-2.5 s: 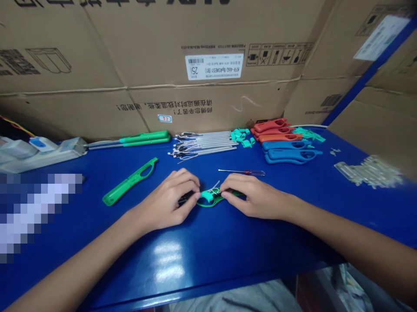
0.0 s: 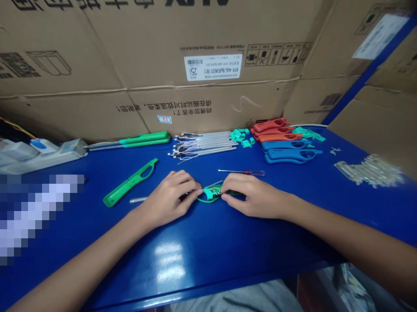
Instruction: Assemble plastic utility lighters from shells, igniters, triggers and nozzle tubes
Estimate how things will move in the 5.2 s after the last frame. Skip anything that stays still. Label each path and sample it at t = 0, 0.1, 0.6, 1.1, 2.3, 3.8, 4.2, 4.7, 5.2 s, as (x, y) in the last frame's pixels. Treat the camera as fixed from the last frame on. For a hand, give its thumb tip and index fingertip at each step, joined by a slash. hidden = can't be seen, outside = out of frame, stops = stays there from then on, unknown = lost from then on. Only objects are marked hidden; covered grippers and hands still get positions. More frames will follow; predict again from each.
left hand: (201, 192)/(202, 194) (202, 192)/(202, 195) (203, 191)/(202, 194) (207, 200)/(206, 195) (211, 197)/(205, 191) (204, 187)/(205, 192) (206, 188)/(206, 192) stops

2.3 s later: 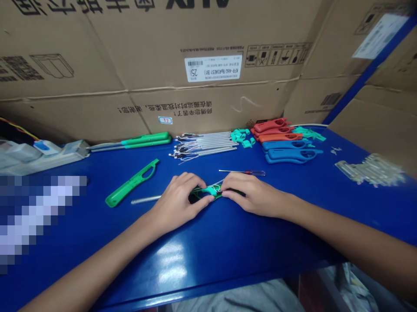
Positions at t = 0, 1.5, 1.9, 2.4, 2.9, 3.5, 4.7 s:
left hand: (212, 197)/(206, 191) (205, 187)/(205, 192) (207, 188)/(207, 192) (207, 188)/(207, 191) (208, 188)/(208, 192) (208, 189)/(209, 192) (211, 202)/(213, 192)
right hand: (224, 193)/(220, 195) (223, 191)/(218, 195) (225, 192)/(223, 196) (226, 192)/(223, 197) (228, 195)/(227, 200) (225, 195)/(219, 198) (228, 196)/(227, 201)

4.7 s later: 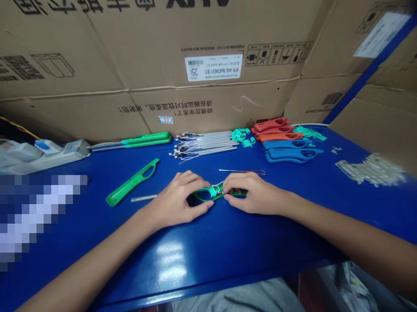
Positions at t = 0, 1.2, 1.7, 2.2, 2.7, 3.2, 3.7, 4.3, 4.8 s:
left hand: (211, 201)/(213, 191) (209, 196)/(211, 191) (210, 195)/(213, 193) (209, 195)/(213, 190) (203, 199)/(210, 189) (209, 194)/(212, 194) stops
right hand: (228, 195)/(227, 200) (225, 193)/(220, 188) (224, 195)/(219, 189) (224, 195)/(218, 191) (223, 196)/(222, 189) stops

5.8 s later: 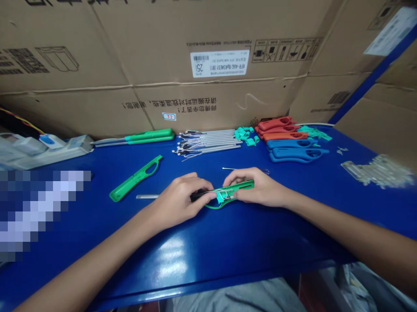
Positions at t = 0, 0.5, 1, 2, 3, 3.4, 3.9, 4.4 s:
left hand: (215, 195)/(214, 194) (214, 201)/(215, 193) (216, 200)/(217, 198) (215, 202)/(222, 194) (218, 205)/(220, 196) (214, 198)/(221, 193) (210, 195)/(217, 184) (204, 191)/(215, 188)
right hand: (233, 195)/(226, 190) (229, 194)/(225, 189) (238, 162)/(220, 186) (232, 170)/(215, 185) (233, 198)/(217, 191) (237, 198)/(217, 187) (237, 189)/(217, 182) (237, 187)/(216, 182)

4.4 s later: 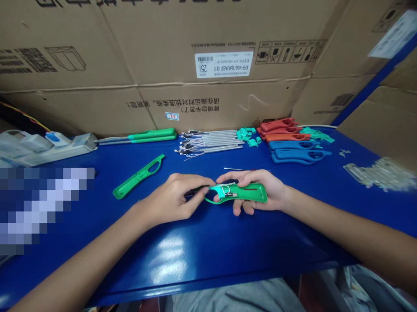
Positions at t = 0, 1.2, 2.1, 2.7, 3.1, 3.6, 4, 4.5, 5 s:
teal plastic trigger: (220, 192) (218, 195) (220, 195) (221, 200) (221, 199) (223, 198) (222, 199) (224, 200) (219, 198)
left hand: (206, 190)/(217, 187) (215, 197)/(213, 199) (222, 200)/(214, 190) (218, 198)/(224, 197) (218, 198)/(223, 198) (220, 196)/(223, 200) (219, 196)/(223, 199) (220, 196)/(225, 202) (216, 195)/(222, 194)
right hand: (239, 186)/(218, 182) (238, 191)/(217, 187) (226, 186)/(227, 188) (223, 186)/(229, 189) (224, 185)/(229, 189) (224, 185)/(228, 191) (226, 179)/(231, 191) (226, 175)/(230, 192) (227, 176)/(224, 189)

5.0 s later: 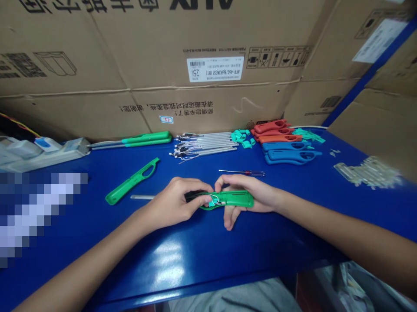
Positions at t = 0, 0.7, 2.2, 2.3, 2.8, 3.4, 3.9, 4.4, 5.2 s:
left hand: (211, 198)/(217, 197) (210, 197)/(214, 188) (211, 203)/(216, 201) (210, 204)/(215, 201) (197, 199)/(203, 198) (191, 198)/(200, 201) (198, 201)/(204, 199) (204, 203)/(211, 200) (206, 202)/(212, 203)
right hand: (221, 179)/(219, 192) (219, 195)/(217, 195) (223, 194)/(220, 200) (224, 194)/(220, 200) (225, 193)/(221, 197) (225, 193)/(222, 198) (225, 194)/(223, 199) (225, 200)/(218, 199) (222, 206)/(216, 204)

